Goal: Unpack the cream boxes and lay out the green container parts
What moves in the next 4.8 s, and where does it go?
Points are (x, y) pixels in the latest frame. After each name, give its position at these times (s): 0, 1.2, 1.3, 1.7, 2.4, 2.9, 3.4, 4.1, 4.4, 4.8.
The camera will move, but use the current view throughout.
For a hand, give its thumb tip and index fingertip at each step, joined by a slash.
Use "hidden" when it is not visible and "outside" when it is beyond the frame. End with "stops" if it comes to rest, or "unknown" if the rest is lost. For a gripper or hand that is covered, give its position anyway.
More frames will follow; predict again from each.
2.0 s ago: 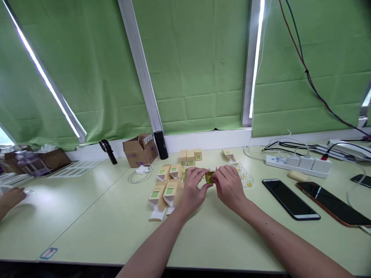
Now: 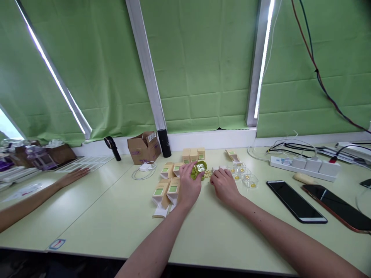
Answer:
green plastic container base: (201, 168) (204, 169) (204, 169) (208, 169) (212, 172) (208, 172) (201, 175) (203, 182) stops
left hand: (201, 172)/(198, 162) (203, 174)/(202, 164) (205, 174)/(203, 164) (210, 173)/(205, 166) (208, 169)/(216, 179) (207, 173)/(207, 176) (200, 175)/(205, 179) (202, 185)/(205, 190) (204, 185)/(206, 189) (204, 184)/(208, 185)
right hand: (218, 181)/(214, 183) (217, 182)/(215, 179) (218, 182)/(215, 177) (216, 179)/(218, 170) (215, 179)/(216, 169) (215, 177)/(215, 167) (221, 175)/(223, 187) (213, 198)/(216, 199) (220, 185)/(220, 181) (231, 183)/(227, 176)

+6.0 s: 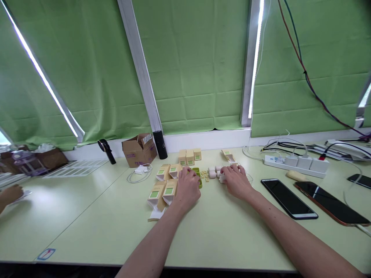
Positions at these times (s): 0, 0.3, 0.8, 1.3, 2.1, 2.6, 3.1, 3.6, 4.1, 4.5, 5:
cream box with green label: (198, 154) (198, 154) (198, 154) (198, 154) (200, 154) (204, 157) (212, 160) (213, 189) stops
left hand: (198, 183)/(202, 184) (197, 181)/(202, 183) (192, 170)/(195, 167) (190, 156)/(189, 149) (198, 160)/(197, 148) (204, 159)/(203, 153) (208, 154)/(204, 150) (211, 192)/(208, 181) (201, 188)/(204, 178) (197, 188)/(203, 177) (209, 195)/(204, 175)
right hand: (229, 180)/(223, 175) (223, 179)/(222, 174) (209, 196)/(212, 198) (212, 198)/(214, 201) (211, 197)/(213, 200) (212, 198)/(213, 200) (221, 186)/(221, 183) (224, 184)/(227, 188) (223, 193)/(224, 190) (224, 185)/(224, 183) (223, 185)/(221, 179)

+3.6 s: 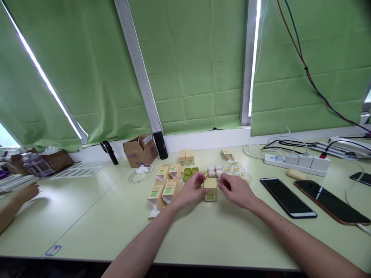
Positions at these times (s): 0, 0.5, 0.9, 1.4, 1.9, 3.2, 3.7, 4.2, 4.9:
cream box with green label: (210, 189) (210, 189) (210, 188) (210, 188) (209, 188) (209, 180) stops
left hand: (209, 192)/(206, 181) (199, 188)/(202, 178) (195, 188)/(201, 177) (207, 195)/(202, 175) (212, 196)/(205, 187) (208, 188)/(208, 179) (208, 189)/(208, 176) (207, 190)/(207, 179) (207, 190)/(207, 173)
right hand: (221, 184)/(225, 188) (221, 192)/(221, 190) (221, 185)/(222, 183) (221, 185)/(218, 179) (219, 184)/(217, 177) (215, 187)/(217, 173) (218, 182)/(218, 173) (221, 181)/(219, 173) (223, 179)/(215, 175)

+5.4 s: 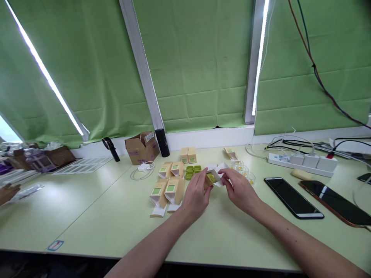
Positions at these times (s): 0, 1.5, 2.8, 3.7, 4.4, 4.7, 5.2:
cream box with green label: (214, 177) (209, 173) (204, 174) (215, 171) stops
green container with clear cover: (210, 178) (228, 173) (216, 197) stops
left hand: (210, 186)/(209, 168) (204, 181)/(205, 164) (198, 171)/(204, 169) (210, 181)/(206, 165) (210, 181)/(207, 166) (210, 182)/(207, 166) (209, 190)/(208, 167)
right hand: (226, 179)/(219, 177) (232, 162)/(233, 168) (216, 177)/(212, 177) (221, 173)/(217, 173) (217, 174)/(214, 172) stops

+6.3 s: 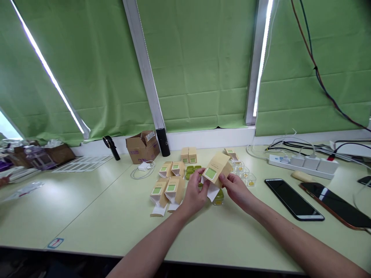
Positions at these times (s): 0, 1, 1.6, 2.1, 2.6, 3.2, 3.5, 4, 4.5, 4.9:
cream box with green label: (216, 171) (221, 175) (218, 176) (216, 174) (201, 168) (211, 171) (202, 153) (211, 148) (219, 155) hidden
left hand: (211, 181)/(208, 172) (204, 176)/(205, 169) (212, 179)/(211, 182) (209, 175)/(207, 178) (196, 174)/(197, 175) (198, 176)/(200, 174) (197, 161)/(195, 167) (211, 147)/(209, 150) (217, 157)/(214, 153) unknown
right hand: (220, 174)/(213, 178) (224, 169)/(217, 172) (220, 172)/(214, 178) (222, 171)/(218, 183) (224, 171)/(219, 175) (219, 178)/(219, 183) (222, 172)/(218, 177) (225, 170)/(222, 176) stops

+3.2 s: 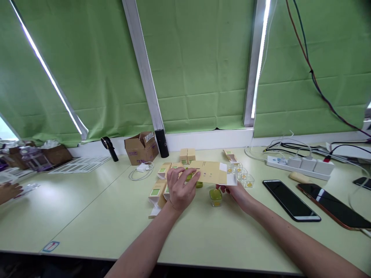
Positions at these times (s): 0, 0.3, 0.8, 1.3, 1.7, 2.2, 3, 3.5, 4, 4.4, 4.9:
cream box with green label: (210, 172) (200, 154) (210, 149) (218, 156) hidden hidden (222, 155) stops
green container with clear cover: (216, 197) (216, 197) (216, 197) (216, 197) (216, 197) (216, 197) (216, 195) (214, 185) (217, 178) (215, 180) (214, 182)
left hand: (196, 177)/(199, 175) (196, 163)/(194, 168) (210, 148)/(207, 151) (215, 158)/(213, 155) unknown
right hand: (218, 179)/(217, 184) (220, 174)/(216, 179) (223, 171)/(220, 177) (223, 171)/(220, 177) (221, 171)/(219, 178) (220, 171)/(219, 178) (225, 168)/(223, 174) (219, 177)/(217, 178) (223, 173)/(217, 179) (219, 177)/(215, 178) (218, 183)/(217, 174)

